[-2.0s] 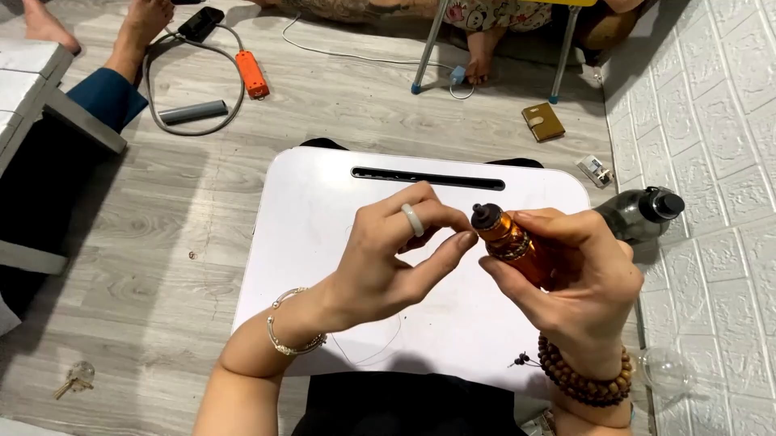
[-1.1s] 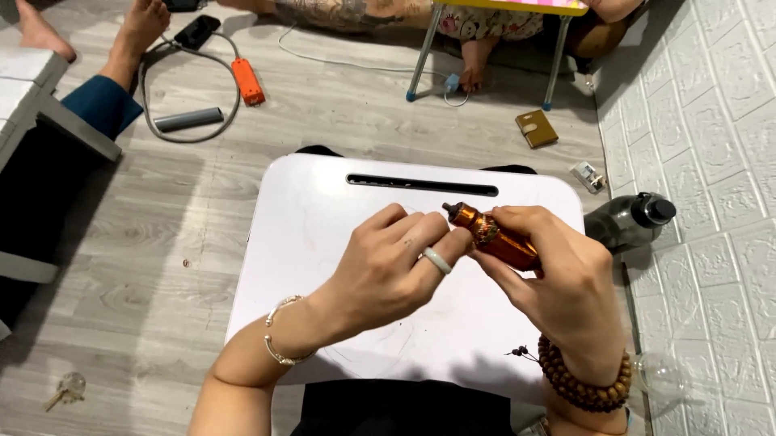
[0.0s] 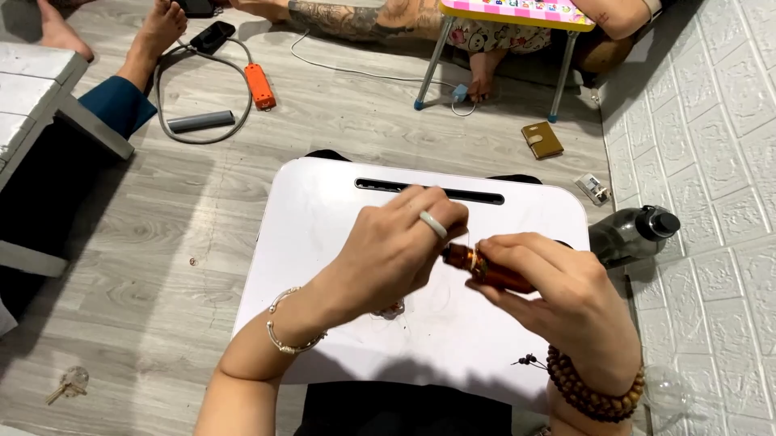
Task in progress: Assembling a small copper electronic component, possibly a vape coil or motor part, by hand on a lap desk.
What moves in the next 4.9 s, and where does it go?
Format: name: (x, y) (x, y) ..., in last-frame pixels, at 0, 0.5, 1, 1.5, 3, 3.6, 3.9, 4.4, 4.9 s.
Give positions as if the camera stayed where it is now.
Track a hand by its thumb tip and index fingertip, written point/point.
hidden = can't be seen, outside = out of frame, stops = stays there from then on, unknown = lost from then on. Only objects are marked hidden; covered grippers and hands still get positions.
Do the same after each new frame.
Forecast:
copper-wound motor rotor: (489, 268) (508, 236) (520, 243) (496, 272) (515, 224) (493, 298) (505, 245) (509, 273) (511, 233)
thin copper wire: (468, 239) (464, 320) (469, 324) (400, 327) (412, 339) (475, 265) (457, 336) (424, 321) (458, 314)
left hand: (454, 228)/(456, 223) (476, 249)/(479, 242) (475, 246)/(476, 243) (459, 233)/(464, 228) (471, 247)/(470, 246) (474, 257)/(467, 255) (474, 249)/(471, 240) (468, 247)/(467, 245) (475, 249)/(473, 247)
right hand: (481, 290)/(485, 251) (487, 252)/(516, 217) (503, 275)/(528, 222) (478, 298)/(484, 262) (489, 241)/(516, 195) (488, 332)/(486, 281) (485, 262)/(498, 217) (488, 306)/(504, 243) (486, 252)/(509, 206)

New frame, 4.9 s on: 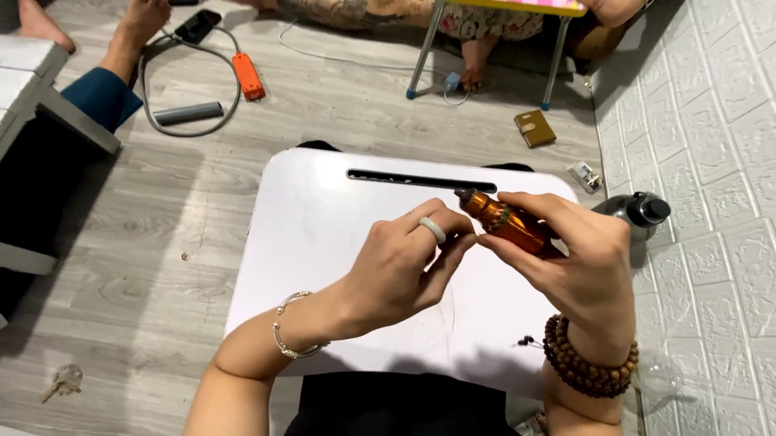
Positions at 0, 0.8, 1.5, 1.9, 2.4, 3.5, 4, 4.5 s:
copper-wound motor rotor: (504, 222) (499, 261) (486, 237) (504, 215) (496, 254) (506, 233) (515, 234) (507, 227)
thin copper wire: (452, 303) (453, 310) (440, 319) (431, 314) (411, 315) (434, 305) (432, 302) (486, 286)
left hand: (469, 239)/(467, 236) (469, 243)/(466, 238) (471, 244)/(473, 241) (460, 240)/(462, 235) (447, 240)/(455, 234) (453, 238)/(456, 231) (463, 249)/(468, 232) (460, 241)/(467, 239)
right hand: (480, 242)/(502, 194) (475, 282)/(475, 241) (471, 244)/(475, 212) (478, 228)/(508, 186) (471, 278)/(489, 227) (476, 246)/(512, 205) (512, 251)/(512, 210) (516, 235)/(498, 208)

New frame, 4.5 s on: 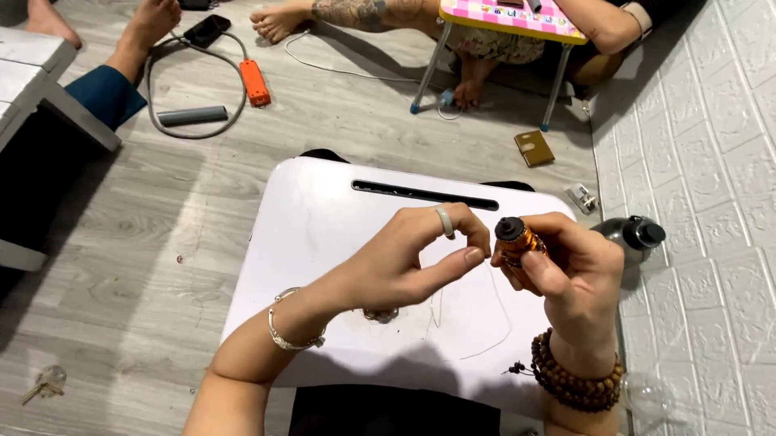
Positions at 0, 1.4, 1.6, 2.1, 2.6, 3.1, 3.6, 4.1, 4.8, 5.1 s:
copper-wound motor rotor: (519, 246) (540, 242) (544, 245) (544, 246) (531, 245) (526, 226) (529, 154) (543, 138) (575, 152) (562, 162)
thin copper wire: (500, 303) (500, 275) (507, 279) (520, 298) (481, 286) (495, 248) (491, 145) (499, 112) (487, 134) (487, 142)
left hand: (476, 257)/(483, 256) (490, 260)/(491, 235) (471, 247)/(487, 239) (458, 315)/(475, 282) (462, 291)/(471, 273) (452, 263)/(466, 254) (476, 162)/(472, 147) (463, 82)/(472, 96) (427, 123)/(417, 133) (417, 140)/(393, 159)
right hand: (527, 255)/(511, 227) (535, 247)/(537, 223) (542, 253)/(540, 230) (540, 257)/(538, 228) (527, 254)/(527, 224) (521, 235)/(518, 212) (529, 148)/(521, 143) (557, 126)/(533, 133) (588, 134)/(565, 137) (574, 144)/(557, 150)

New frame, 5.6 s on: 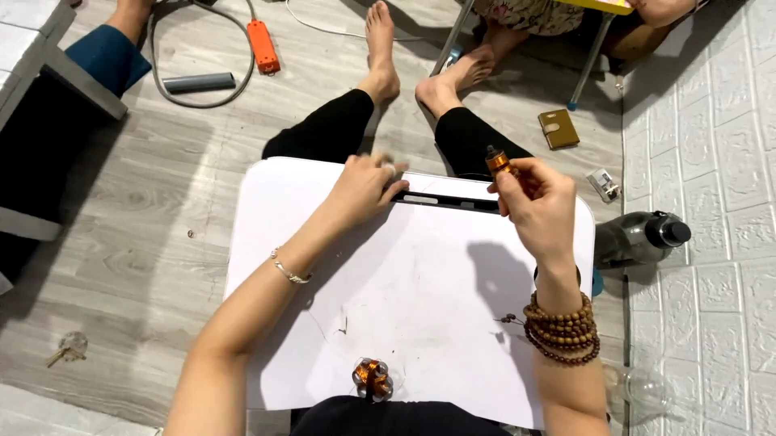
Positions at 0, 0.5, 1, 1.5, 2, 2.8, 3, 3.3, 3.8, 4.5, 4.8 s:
copper-wound motor rotor: (502, 173) (497, 171) (480, 178) (487, 200) (488, 240) (464, 284) (473, 268) (481, 239) (481, 242) (492, 258) (487, 274)
thin copper wire: (449, 179) (458, 178) (457, 185) (467, 213) (463, 235) (450, 254) (393, 196) (379, 222) (449, 246) (462, 250) (456, 255)
white lap desk: (410, 291) (417, 299) (387, 294) stops
left hand: (409, 182)/(393, 180) (419, 196)/(414, 192) (455, 185)/(464, 159) (463, 208)/(465, 206) (454, 232)/(456, 236) (439, 249)/(433, 246) (444, 244)/(437, 241) (446, 247)/(452, 238) (446, 250)/(449, 246) (455, 259)/(451, 255) (449, 259)/(448, 253)
right hand: (499, 172)/(498, 167) (501, 169)/(493, 164) (480, 176)/(475, 168) (491, 192)/(478, 176) (494, 235)/(468, 222) (453, 316)/(462, 264) (455, 283)/(459, 241) (463, 258)/(488, 212) (458, 262)/(479, 209) (502, 249)/(477, 236) (482, 288)/(488, 247)

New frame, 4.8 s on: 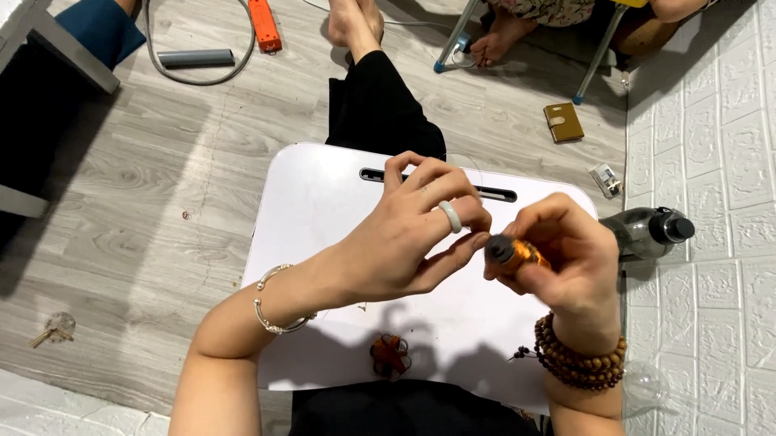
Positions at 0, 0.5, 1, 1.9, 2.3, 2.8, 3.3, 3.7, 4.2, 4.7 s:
copper-wound motor rotor: (517, 256) (511, 255) (518, 227) (513, 241) (508, 270) (489, 275) (496, 233) (512, 236) (513, 242) (514, 225)
thin copper wire: (489, 235) (489, 240) (487, 236) (481, 247) (479, 256) (469, 253) (474, 240) (478, 242) (481, 245) hidden
left hand: (480, 239)/(480, 233) (487, 239)/(469, 236) (472, 255)/(471, 248) (471, 250)/(468, 242) (468, 261)/(462, 254) (465, 256)/(445, 247) (462, 253)/(465, 237) (468, 262)/(458, 259) (467, 263)/(465, 253) (450, 246)/(453, 236)
right hand: (512, 269)/(517, 230) (475, 258)/(500, 225) (493, 241)/(501, 199) (525, 248)/(503, 214) (515, 286)/(504, 253) (462, 279)/(477, 246) (470, 240)/(504, 201) (481, 250)/(497, 201) (523, 241)/(490, 222) (509, 239)/(492, 218)

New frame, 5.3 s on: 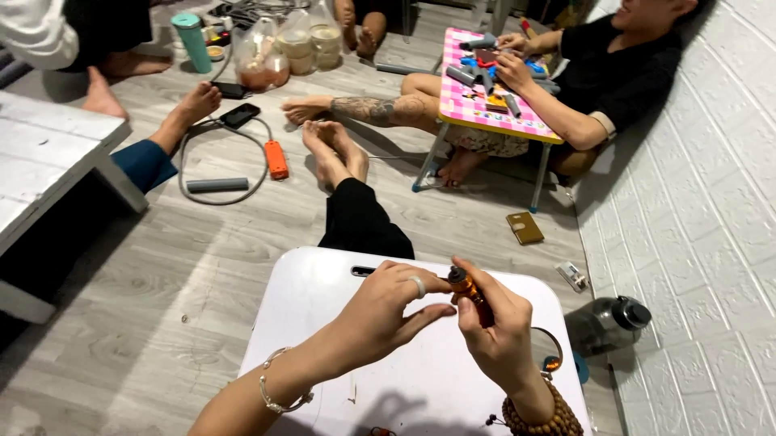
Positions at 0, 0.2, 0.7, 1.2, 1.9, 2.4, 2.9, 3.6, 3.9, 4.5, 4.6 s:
copper-wound motor rotor: (470, 294) (469, 294) (466, 282) (477, 289) (512, 291) (488, 299) (493, 307) (460, 339) (441, 340) (449, 335) (474, 325)
thin copper wire: hidden hidden hidden (453, 287) (457, 279) (447, 288) (449, 288) (430, 298) (433, 298) (424, 292) (424, 296)
left hand: (449, 314)/(450, 294) (449, 307)/(447, 293) (444, 293)/(446, 287) (437, 294)/(452, 282) (423, 278)/(436, 272) (429, 282)/(448, 278) (432, 283)/(441, 275) (422, 298)/(432, 291) (418, 300)/(432, 294) (422, 289)/(418, 284) (415, 287)/(418, 282)
right hand: (460, 301)/(454, 260) (458, 299)/(453, 259) (455, 289)/(450, 252) (483, 291)/(461, 263) (517, 293)/(497, 268) (500, 301)/(471, 284) (502, 310)/(477, 289) (459, 363)/(434, 325) (439, 348)/(430, 314) (446, 332)/(439, 311) (466, 331)/(454, 305)

